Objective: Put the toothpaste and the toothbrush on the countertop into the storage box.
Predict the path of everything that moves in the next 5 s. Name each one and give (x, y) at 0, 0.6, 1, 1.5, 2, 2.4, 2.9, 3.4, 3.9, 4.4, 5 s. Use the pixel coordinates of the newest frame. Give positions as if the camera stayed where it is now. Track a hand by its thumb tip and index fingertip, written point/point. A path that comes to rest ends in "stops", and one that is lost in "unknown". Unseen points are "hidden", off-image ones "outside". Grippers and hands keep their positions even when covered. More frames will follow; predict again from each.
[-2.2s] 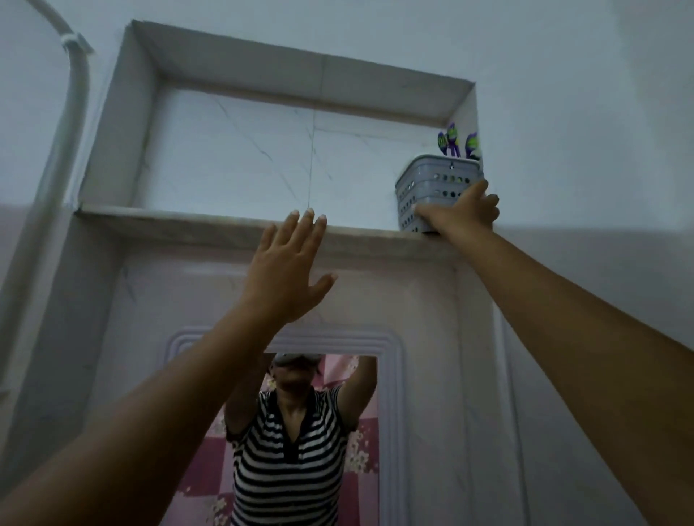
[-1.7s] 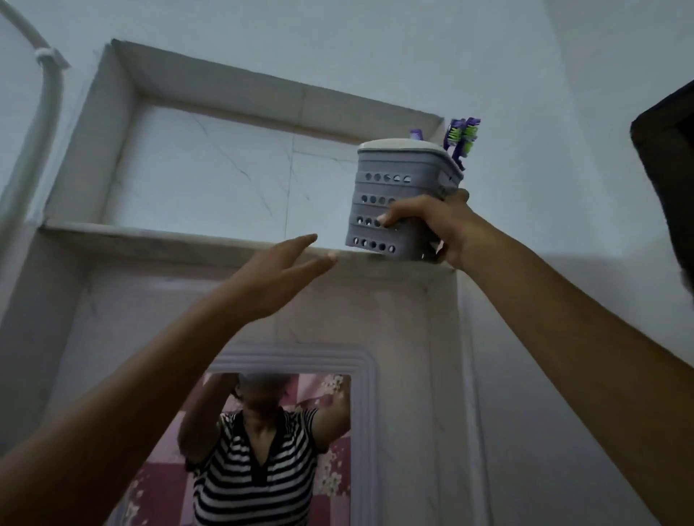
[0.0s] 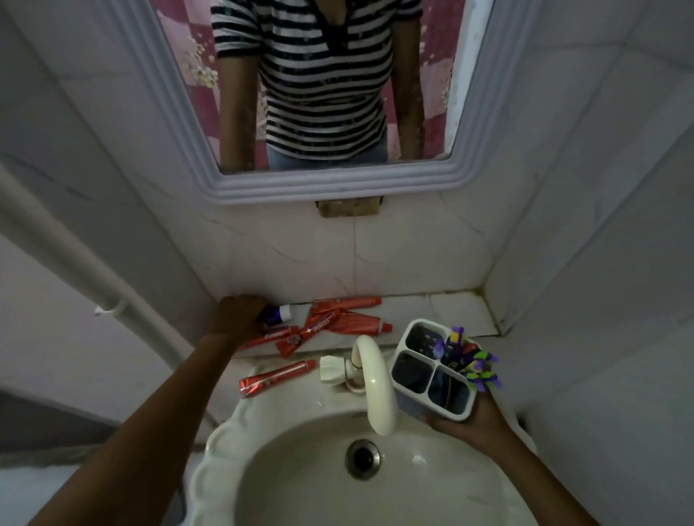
dark blue tube with white cap: (272, 316) (416, 328) hidden hidden hidden hidden hidden hidden hidden hidden hidden
large red toothpaste tube: (352, 323) (352, 323) (352, 323) (370, 323) (411, 281) (414, 373) (410, 372) (408, 370) (406, 369) (403, 367) (412, 373)
small red toothpaste tube: (269, 337) (269, 337) (269, 337) (269, 337) (269, 337) (269, 337) (274, 341) (268, 305) (425, 322) (421, 339) (436, 345)
small red toothpaste tube: (308, 332) (308, 332) (308, 332) (308, 332) (308, 332) (308, 332) (308, 332) (308, 332) (312, 332) (315, 332) (383, 281)
left hand: (268, 323)/(268, 309) (406, 330)/(410, 313) (434, 309)/(447, 301) (376, 330)/(378, 309) (396, 295)/(414, 263) (412, 353)/(412, 330) (276, 327)/(282, 309) (259, 317)/(254, 305) (411, 314)/(409, 297) (306, 335)/(296, 328) (376, 271)/(378, 259)
right hand: (425, 418)/(429, 389) (421, 420)/(430, 381) (420, 391)/(415, 370) (421, 411)/(438, 369) (422, 406)/(417, 394) (415, 406)/(434, 361) (453, 377)/(413, 367) (451, 380)/(414, 364) (444, 354)/(408, 367) (438, 364)/(418, 370) (454, 377)/(419, 374)

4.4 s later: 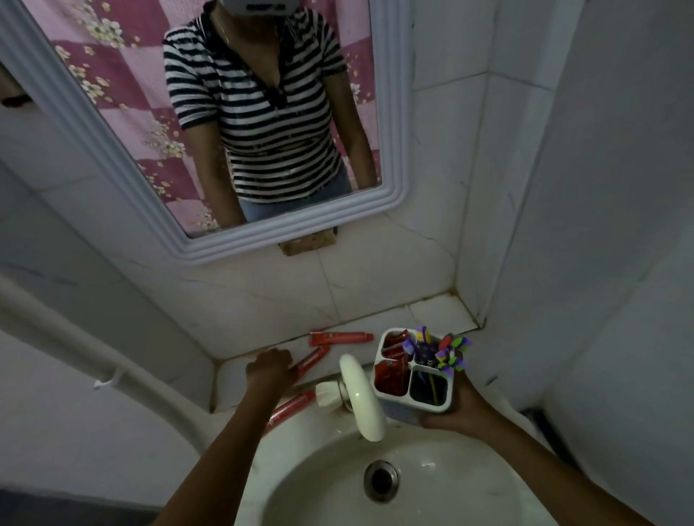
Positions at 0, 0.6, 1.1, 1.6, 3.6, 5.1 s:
small red toothpaste tube: (307, 362) (346, 300) (393, 342) (394, 345) hidden hidden
small red toothpaste tube: (288, 409) (288, 409) (288, 409) (288, 409) (310, 336) hidden
left hand: (299, 367)/(289, 362) (340, 292)/(340, 282) (390, 344)/(393, 344) (321, 352)/(328, 330) (310, 339)/(304, 315) unknown
right hand: (423, 366)/(410, 377) (430, 373)/(403, 378) (406, 413)/(416, 365) (419, 367)/(406, 378) (413, 418)/(404, 394) unknown

